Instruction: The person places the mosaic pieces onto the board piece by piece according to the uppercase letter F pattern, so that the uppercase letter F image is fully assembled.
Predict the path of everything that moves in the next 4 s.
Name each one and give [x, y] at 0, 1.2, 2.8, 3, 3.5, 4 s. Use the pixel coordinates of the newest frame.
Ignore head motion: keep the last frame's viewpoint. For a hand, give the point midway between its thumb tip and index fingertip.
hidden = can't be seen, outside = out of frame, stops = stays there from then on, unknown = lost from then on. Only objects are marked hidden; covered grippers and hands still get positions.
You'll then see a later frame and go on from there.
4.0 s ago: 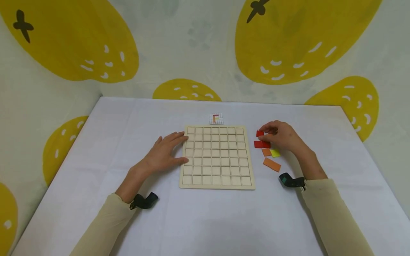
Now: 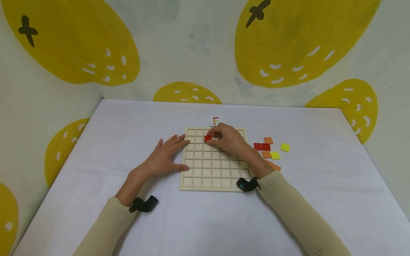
right hand: [211, 140] [219, 139] [245, 139] [248, 140] [255, 142] [260, 146]

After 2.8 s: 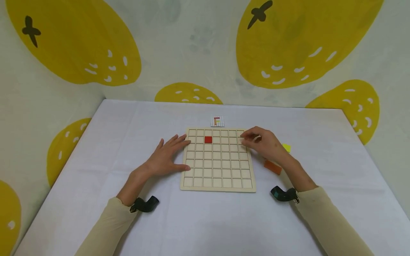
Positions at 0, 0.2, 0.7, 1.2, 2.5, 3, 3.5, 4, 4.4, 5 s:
red square mosaic tile: hidden hidden hidden [259, 146] [257, 142] [247, 139] [238, 140] [231, 140] [227, 139] [221, 139]
right hand: [246, 140] [249, 141] [256, 143] [261, 146] [261, 145] [252, 141] [242, 142] [234, 140] [230, 140] [224, 141]

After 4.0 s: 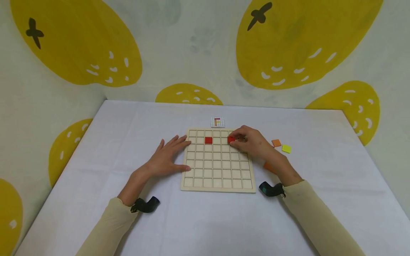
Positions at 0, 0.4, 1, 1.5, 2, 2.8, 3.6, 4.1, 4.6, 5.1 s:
red square mosaic tile: [231, 140] [227, 140] [221, 140] [217, 140] stops
right hand: [234, 141] [230, 141] [224, 141] [220, 142] [220, 142] [222, 140] [241, 139] [250, 140] [256, 142] [263, 145]

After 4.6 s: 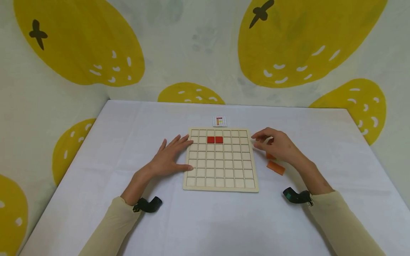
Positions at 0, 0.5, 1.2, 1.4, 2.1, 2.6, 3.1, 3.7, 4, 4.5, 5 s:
red square mosaic tile: [272, 148] [272, 148] [272, 148] [272, 148] [272, 148] [272, 148] [269, 147] [262, 141] [255, 140] [246, 138] [240, 139]
right hand: [258, 142] [266, 145] [274, 144] [275, 144] [277, 143] [278, 147] [274, 149] [268, 143] [262, 141] [252, 140] [244, 141]

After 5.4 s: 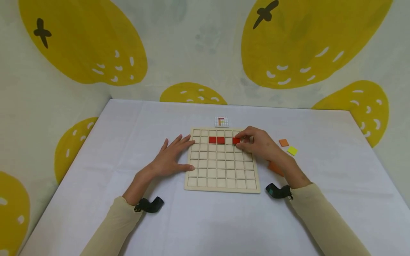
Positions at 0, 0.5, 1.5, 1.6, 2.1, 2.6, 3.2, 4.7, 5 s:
right hand: [240, 142] [236, 142] [233, 142] [233, 142] [235, 141] [237, 139] [251, 136] [275, 139] [279, 140]

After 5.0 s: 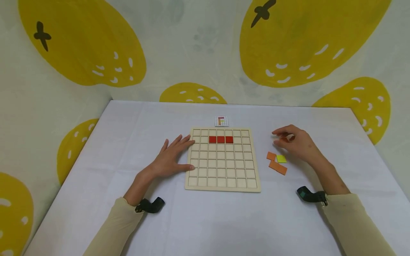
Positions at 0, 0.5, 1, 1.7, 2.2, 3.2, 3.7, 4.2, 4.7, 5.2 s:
orange square mosaic tile: [284, 141] [284, 141] [284, 141] [283, 140] [272, 136] [257, 137] [248, 139] [238, 141] [229, 143] [221, 146]
right hand: [279, 138] [283, 141] [285, 141] [286, 141] [277, 138] [261, 138] [252, 139] [242, 141] [232, 144] [224, 146]

